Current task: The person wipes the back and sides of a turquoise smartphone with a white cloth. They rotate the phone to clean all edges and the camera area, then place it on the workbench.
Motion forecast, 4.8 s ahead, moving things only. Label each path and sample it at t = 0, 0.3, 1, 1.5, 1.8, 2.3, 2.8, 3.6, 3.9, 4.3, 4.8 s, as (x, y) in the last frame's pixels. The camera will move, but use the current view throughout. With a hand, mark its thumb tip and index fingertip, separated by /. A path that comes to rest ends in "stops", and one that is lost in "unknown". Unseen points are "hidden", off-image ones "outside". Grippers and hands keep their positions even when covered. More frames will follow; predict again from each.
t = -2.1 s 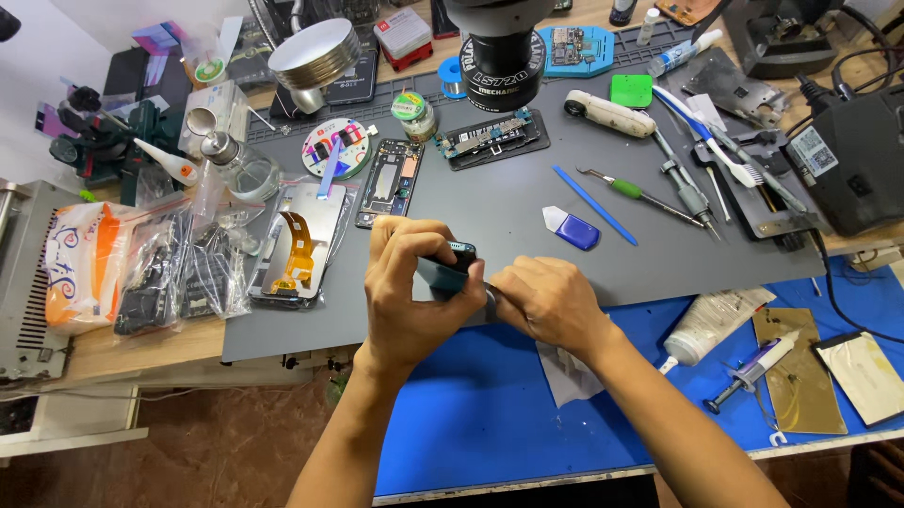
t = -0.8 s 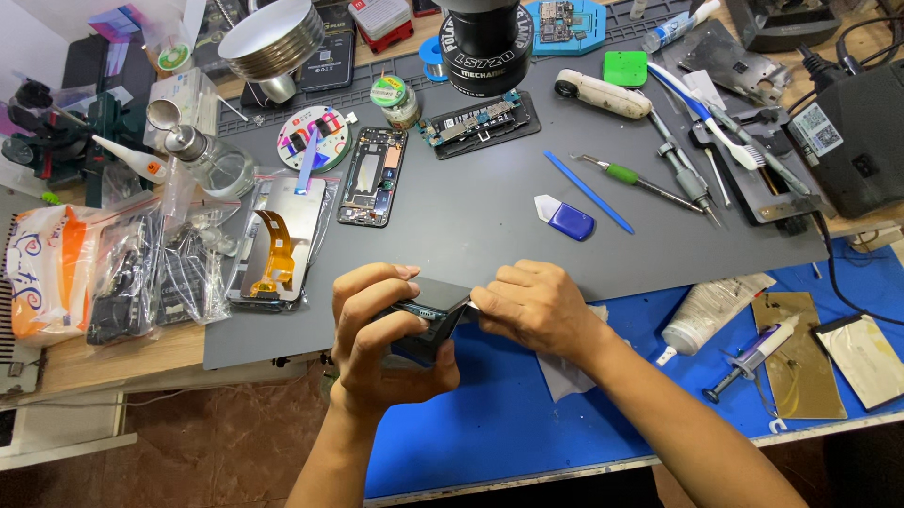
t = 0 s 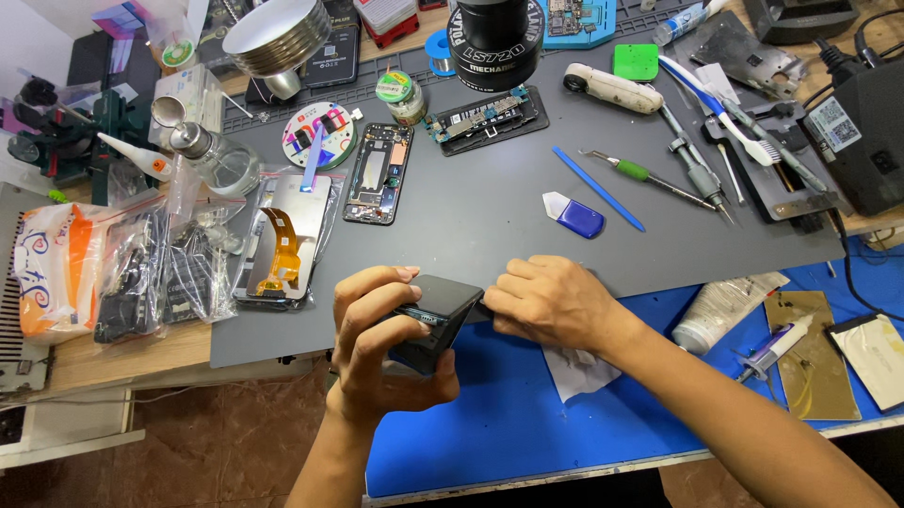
turquoise smartphone: (435, 320) (435, 322) (433, 325) (427, 327) (426, 327) (424, 327) (421, 330) stops
flat white oval pry tool: (484, 301) (497, 315) (489, 306) (482, 311) (483, 307) (489, 313) (486, 308) (486, 309) (493, 308) (486, 307) (486, 306)
left hand: (455, 346)/(425, 329) (447, 356)/(418, 335) (446, 359)/(423, 339) (441, 355)/(422, 334) (441, 357)/(418, 334) (434, 363)/(412, 337) (439, 357)/(420, 327) (435, 361)/(420, 328) (434, 361)/(422, 328) (437, 360)/(427, 323) (428, 367)/(419, 328)
right hand: (485, 308)/(500, 302) (503, 322)/(509, 311) (496, 313)/(496, 306) (489, 305)/(488, 303) (490, 305)/(490, 301) (498, 312)/(498, 309) (486, 314)/(490, 302) (493, 316)/(494, 308) (505, 306)/(503, 307) (489, 310)/(497, 304) (488, 315)/(505, 307)

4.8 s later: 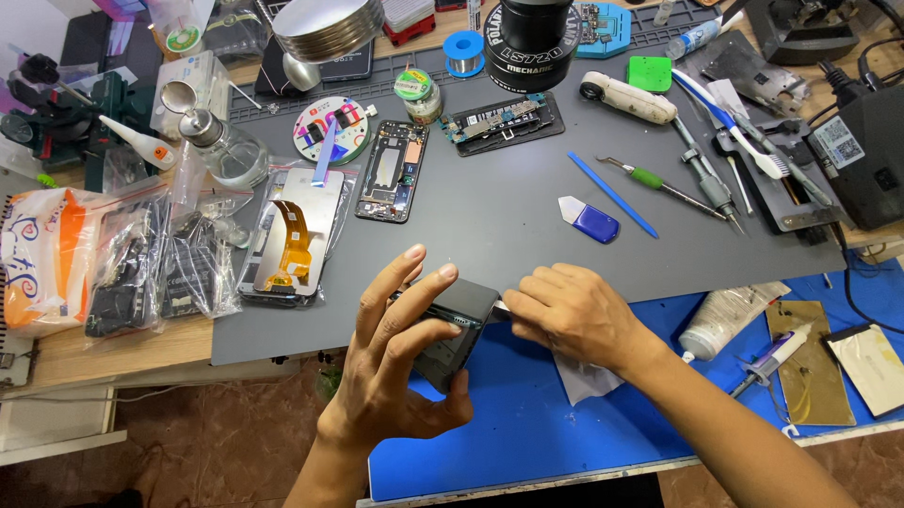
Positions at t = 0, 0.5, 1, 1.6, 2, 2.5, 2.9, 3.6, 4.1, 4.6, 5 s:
turquoise smartphone: (453, 330) (451, 330) (447, 335) (459, 308) (469, 238) (473, 248) (445, 253) (449, 250) (438, 240) (405, 238) (392, 250)
flat white oval pry tool: (503, 306) (509, 309) (518, 310) (524, 308) (526, 265) (523, 273) (510, 262) (501, 278) (503, 274) (495, 260) (492, 258)
left hand: (461, 365)/(454, 325) (461, 373)/(448, 334) (458, 397)/(433, 370) (486, 324)/(464, 286) (478, 251)/(470, 210) (453, 254)/(468, 229) (408, 272)/(458, 203) (440, 266)/(406, 159) (476, 287)/(433, 196) (447, 260)/(381, 204) (431, 258)/(350, 221)
right hand: (506, 315)/(522, 307) (513, 324)/(527, 307) (526, 314)/(529, 300) (507, 303)/(507, 292) (498, 277)/(502, 259) (493, 282)/(501, 268) (476, 275)/(479, 218) (459, 301)/(469, 222) (468, 284)/(459, 238) (457, 272)/(455, 237) (485, 261)/(491, 260)

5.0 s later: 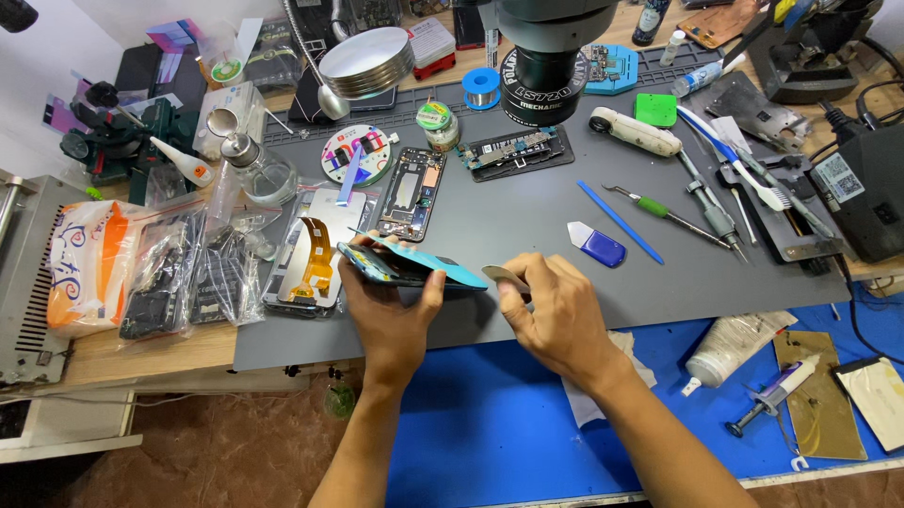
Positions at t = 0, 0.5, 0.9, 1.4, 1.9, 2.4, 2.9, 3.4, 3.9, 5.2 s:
turquoise smartphone: (412, 267) (416, 289) (421, 257) (430, 244) (426, 248) (392, 254) (414, 281) (470, 298) (476, 297) (466, 289)
flat white oval pry tool: (506, 278) (477, 300) hidden hidden hidden (503, 265) (521, 271) (525, 309) (534, 319) (598, 272)
left hand: (449, 276)/(374, 239) (470, 290)/(371, 267) (466, 270)/(380, 220) (476, 258)/(399, 213) (473, 260)/(394, 216) (398, 260)/(350, 213) (467, 302)/(382, 251) (485, 327)/(488, 323) (477, 295)/(434, 210) (432, 277)/(438, 249)
right hand: (499, 280)/(505, 280) (471, 303)/(483, 307) (468, 289)/(479, 293) (467, 286)/(488, 293) (466, 296)/(489, 299) (507, 278)/(510, 274) (485, 287)/(490, 268) (502, 339)/(479, 293) (508, 349)/(484, 291) (486, 285)/(465, 262)

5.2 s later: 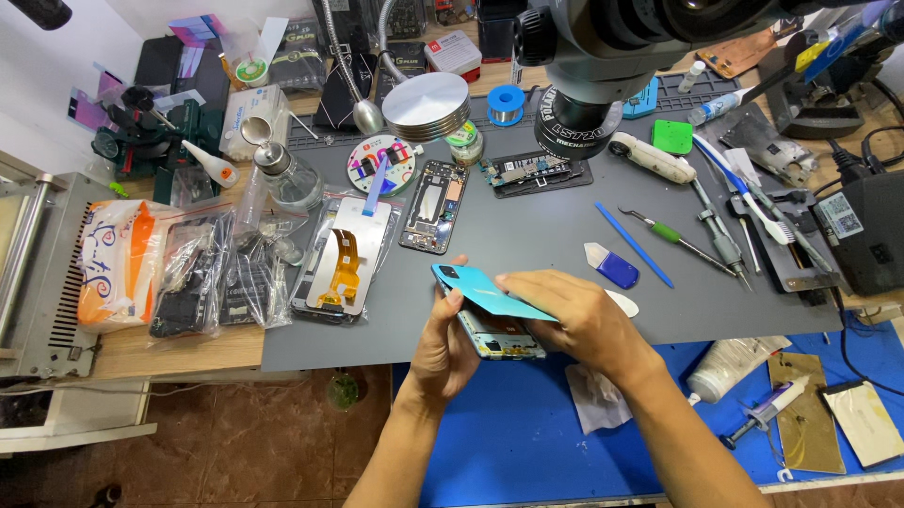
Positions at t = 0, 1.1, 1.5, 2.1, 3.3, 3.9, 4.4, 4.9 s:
turquoise smartphone: (492, 306) (483, 302) (493, 306) (497, 308) (470, 340) (471, 332) (471, 337) (481, 324)
flat white oval pry tool: (619, 302) (619, 302) (619, 302) (619, 302) (619, 302) (559, 295) (538, 326) (539, 325)
left hand: (458, 291)/(461, 261) (447, 287)/(466, 258) (461, 294)/(468, 258) (464, 292)/(465, 260) (431, 335)/(509, 293) (432, 336)/(475, 279) (439, 337)/(464, 288) (453, 287)/(449, 255)
right hand: (515, 306)/(496, 284) (520, 299)/(492, 280) (514, 304)/(498, 286) (517, 299)/(493, 286) (561, 302)/(567, 270) (556, 305)/(561, 284) (521, 298)/(517, 312) (513, 281)/(511, 300)

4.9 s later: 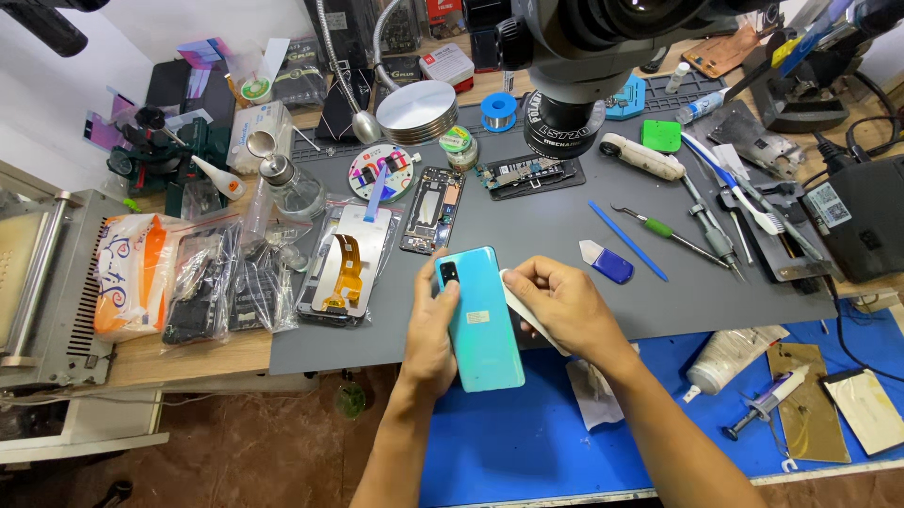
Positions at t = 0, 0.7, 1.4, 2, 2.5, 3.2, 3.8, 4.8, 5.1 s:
flat white oval pry tool: (530, 315) (512, 315) (511, 307) (518, 299) (518, 293) (516, 285) stops
left hand: (451, 286)/(446, 256) (465, 256)/(470, 235) (466, 254)/(474, 239) (475, 256)/(483, 240) (487, 268)/(496, 253) (494, 277)/(504, 265) (498, 281)/(507, 265) (484, 265)/(498, 270) (488, 268)/(501, 272)
right hand: (507, 278)/(506, 296) (500, 266)/(510, 293) (505, 259)/(516, 292) (516, 257)/(520, 285) (523, 251)/(523, 280) (525, 255)/(528, 283) (527, 255)/(528, 281) (524, 263)/(532, 292) (524, 261)/(530, 291)

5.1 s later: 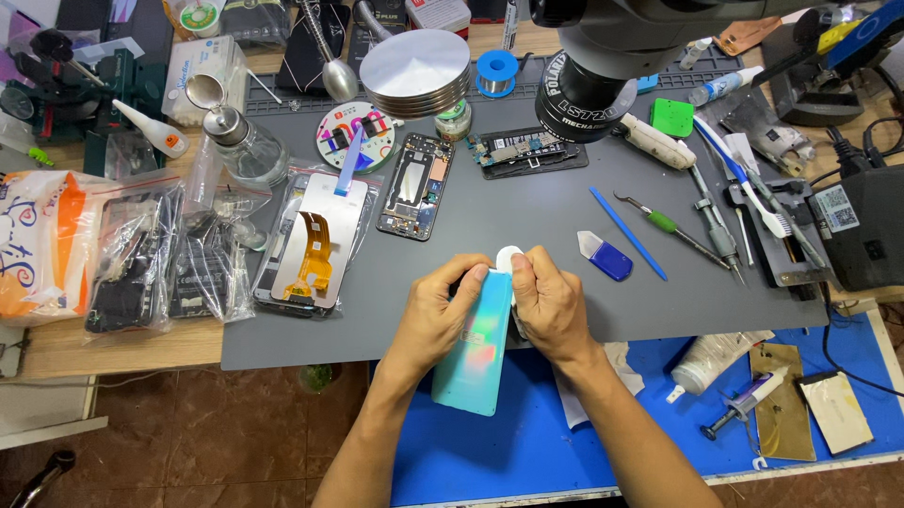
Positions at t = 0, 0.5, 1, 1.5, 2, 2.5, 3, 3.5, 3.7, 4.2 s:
turquoise smartphone: (475, 340) (477, 329) (480, 320) (478, 318) (478, 316) (481, 314) (480, 313) (442, 319) (456, 299) (483, 288)
flat white oval pry tool: (511, 282) (533, 303) (528, 313) (520, 307) (519, 298) (515, 293) (509, 280) (524, 285) (532, 288) (532, 288)
left hand: (482, 267)/(496, 271) (517, 280)/(480, 263) (505, 335)/(464, 249) (504, 334)/(466, 249) (507, 331)/(466, 252) (507, 332)/(467, 253) (505, 334)/(467, 252) (471, 297)/(415, 222) (456, 277)/(389, 209) (487, 303)/(434, 205)
right hand: (522, 258)/(525, 290) (537, 262)/(522, 286) (535, 264)/(535, 285) (523, 263)/(526, 285) (515, 256)/(519, 275) (508, 254)/(527, 281) (500, 238)/(515, 267) (537, 247)/(567, 206) (506, 294)/(516, 258) (497, 331)/(490, 272)

